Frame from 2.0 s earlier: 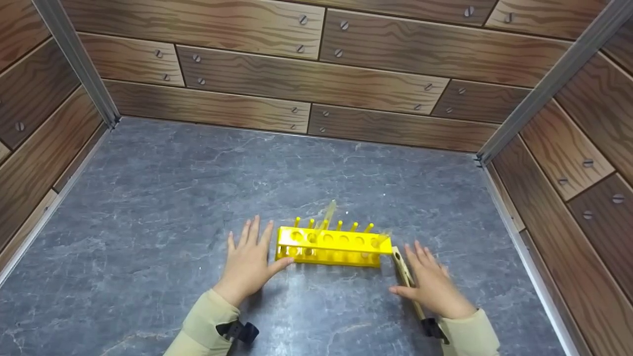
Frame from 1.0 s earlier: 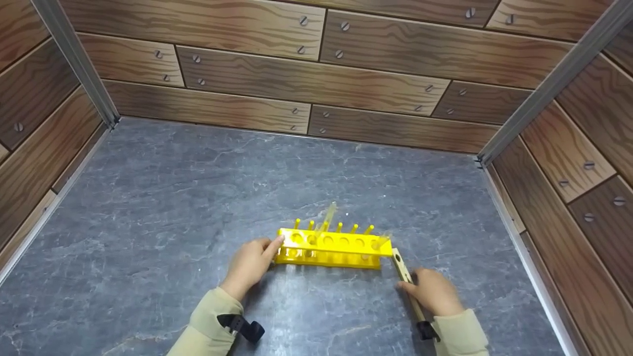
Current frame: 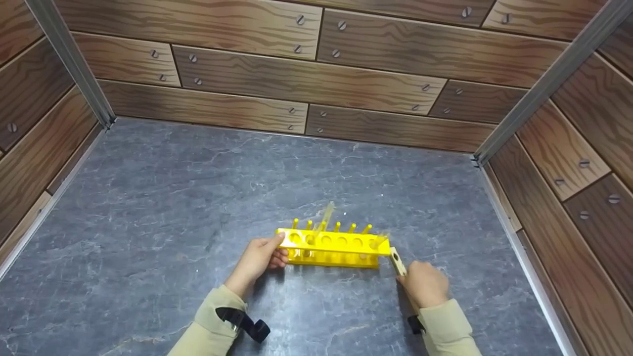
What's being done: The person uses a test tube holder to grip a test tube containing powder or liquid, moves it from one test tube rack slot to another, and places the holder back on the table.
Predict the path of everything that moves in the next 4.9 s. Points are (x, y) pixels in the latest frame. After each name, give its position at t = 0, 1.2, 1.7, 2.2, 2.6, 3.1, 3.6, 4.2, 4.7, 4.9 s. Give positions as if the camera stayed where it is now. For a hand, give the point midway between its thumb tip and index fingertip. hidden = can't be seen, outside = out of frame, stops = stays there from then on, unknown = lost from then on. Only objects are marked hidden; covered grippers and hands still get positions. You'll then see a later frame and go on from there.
wooden test tube holder: (402, 269) (415, 257) (418, 253) (418, 249) (420, 246) (417, 244) (415, 241) (412, 239) (407, 238) (403, 236)
right hand: (410, 284) (421, 261) (423, 259) (423, 259) (424, 258) (422, 256) (420, 254) (418, 252) (412, 249) (408, 248)

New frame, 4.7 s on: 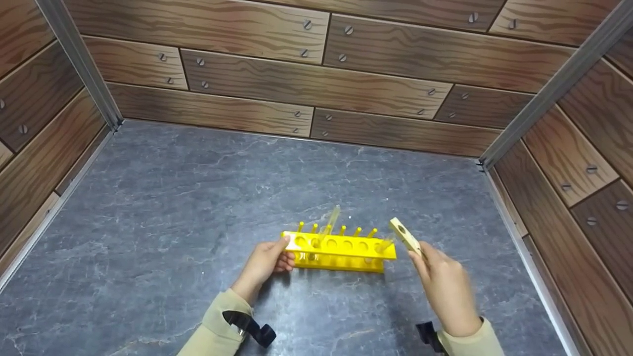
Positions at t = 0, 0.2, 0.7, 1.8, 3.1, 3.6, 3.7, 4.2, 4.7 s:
wooden test tube holder: (413, 242) (409, 241) (401, 241) (384, 240) (362, 239) (353, 237) (351, 237) (340, 237) (336, 238)
right hand: (418, 253) (414, 253) (407, 253) (390, 252) (370, 249) (362, 247) (361, 246) (352, 249) (348, 250)

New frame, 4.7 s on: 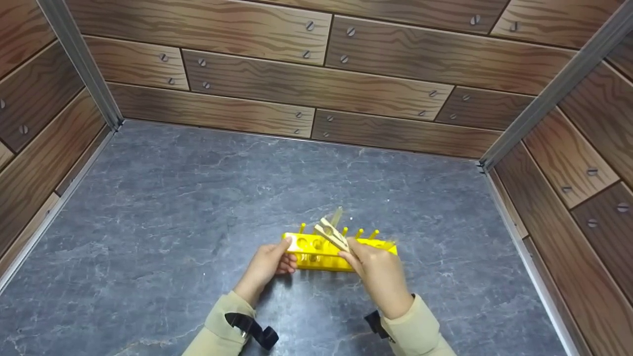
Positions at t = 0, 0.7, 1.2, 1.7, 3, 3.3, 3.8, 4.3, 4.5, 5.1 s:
wooden test tube holder: (338, 239) (338, 241) (338, 241) (337, 242) (333, 247) (332, 247) (330, 251) stops
right hand: (350, 252) (350, 253) (350, 256) (350, 258) (343, 259) (344, 262) (342, 262) stops

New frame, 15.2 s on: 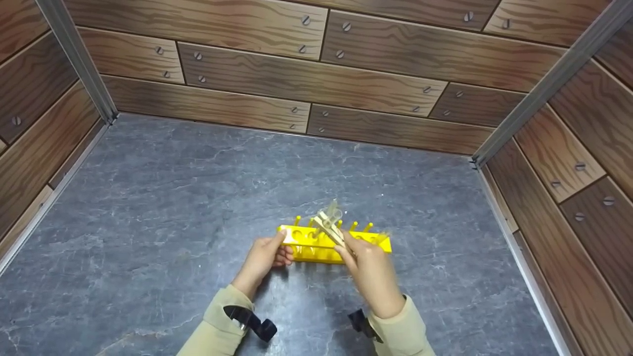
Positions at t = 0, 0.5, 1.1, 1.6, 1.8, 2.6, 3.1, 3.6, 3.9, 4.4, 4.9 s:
clear glass test tube: (325, 224) (327, 224) (331, 226) (338, 227) (338, 227) (340, 227) (340, 229) (338, 228) stops
right hand: (346, 241) (348, 242) (351, 244) (357, 245) stops

